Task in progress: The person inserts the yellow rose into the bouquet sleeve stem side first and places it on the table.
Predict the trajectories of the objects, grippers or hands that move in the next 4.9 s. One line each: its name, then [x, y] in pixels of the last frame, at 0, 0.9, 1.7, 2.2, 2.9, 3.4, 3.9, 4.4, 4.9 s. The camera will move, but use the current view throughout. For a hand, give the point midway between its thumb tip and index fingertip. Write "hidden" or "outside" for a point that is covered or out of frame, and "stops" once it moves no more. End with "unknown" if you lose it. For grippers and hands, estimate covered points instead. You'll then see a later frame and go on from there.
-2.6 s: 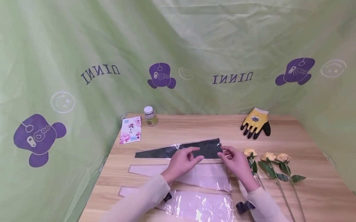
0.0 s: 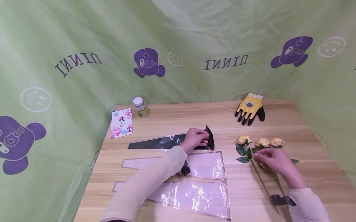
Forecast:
yellow rose: [250, 159] [257, 126] [245, 124] [237, 126] [234, 127] [227, 127] [229, 128] [228, 129] [222, 131]
right hand: [255, 156] [257, 129] [250, 122] [242, 125] [243, 125] [235, 128] [237, 127] [238, 128] [231, 130]

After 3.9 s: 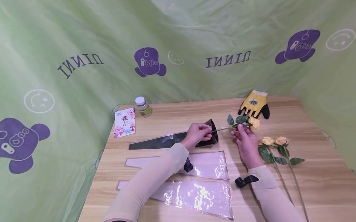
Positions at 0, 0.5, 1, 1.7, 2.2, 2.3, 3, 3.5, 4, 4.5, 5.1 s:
yellow rose: [231, 127] [231, 128] [225, 130] [216, 131] [216, 131] [216, 131] [216, 129] [220, 127] [222, 129] [219, 130] hidden
left hand: [212, 130] [213, 131] [215, 130] [216, 129] [215, 129] [215, 129] [216, 129] [218, 128] stops
right hand: [240, 126] [241, 127] [234, 128] [225, 132] [236, 130] [236, 130] [231, 130] [231, 129] [229, 129] [225, 131] [223, 130]

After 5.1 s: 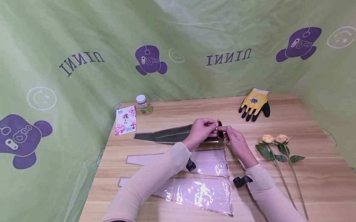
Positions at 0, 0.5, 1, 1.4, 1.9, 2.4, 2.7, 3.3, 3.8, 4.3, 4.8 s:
pink bouquet sleeve: [197, 162] [197, 162] [197, 162] [197, 162] [177, 160] [180, 154] stops
left hand: [220, 125] [219, 125] [219, 123] [218, 121] [205, 158] [202, 169] [202, 168] [202, 167] [205, 148] [213, 152] [214, 151]
right hand: [224, 128] [219, 129] [224, 134] [229, 132] [231, 150] [228, 159] [225, 158] [222, 156] [219, 157] [215, 159] [225, 153]

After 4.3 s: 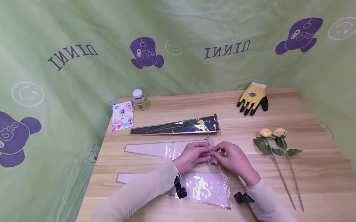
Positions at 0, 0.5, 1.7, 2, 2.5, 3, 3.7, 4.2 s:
yellow rose: [271, 151] [271, 151] [271, 152] [269, 152] [265, 150] [257, 129] [257, 130] [248, 135]
right hand: [213, 154] [223, 148] [275, 150] [273, 151] [268, 148] [263, 125] [266, 128] [257, 133]

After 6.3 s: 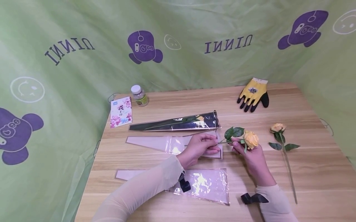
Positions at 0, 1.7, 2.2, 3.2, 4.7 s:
yellow rose: [228, 141] hidden [219, 142] [217, 140] [191, 138]

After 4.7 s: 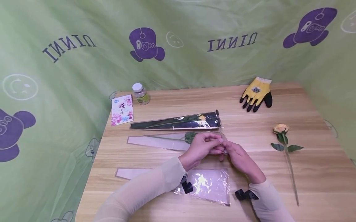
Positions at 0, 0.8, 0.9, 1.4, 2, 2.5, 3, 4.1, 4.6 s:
pink bouquet sleeve: [189, 179] [189, 179] [189, 179] [189, 179] [175, 176] [173, 174] [171, 173] [170, 170] [169, 170]
left hand: [223, 140] [205, 138] [202, 139] [194, 178] [189, 184] [189, 183] stops
right hand: [223, 142] [224, 141] [224, 141] [230, 166] [221, 183] [227, 179] [224, 179] [226, 177] [225, 173]

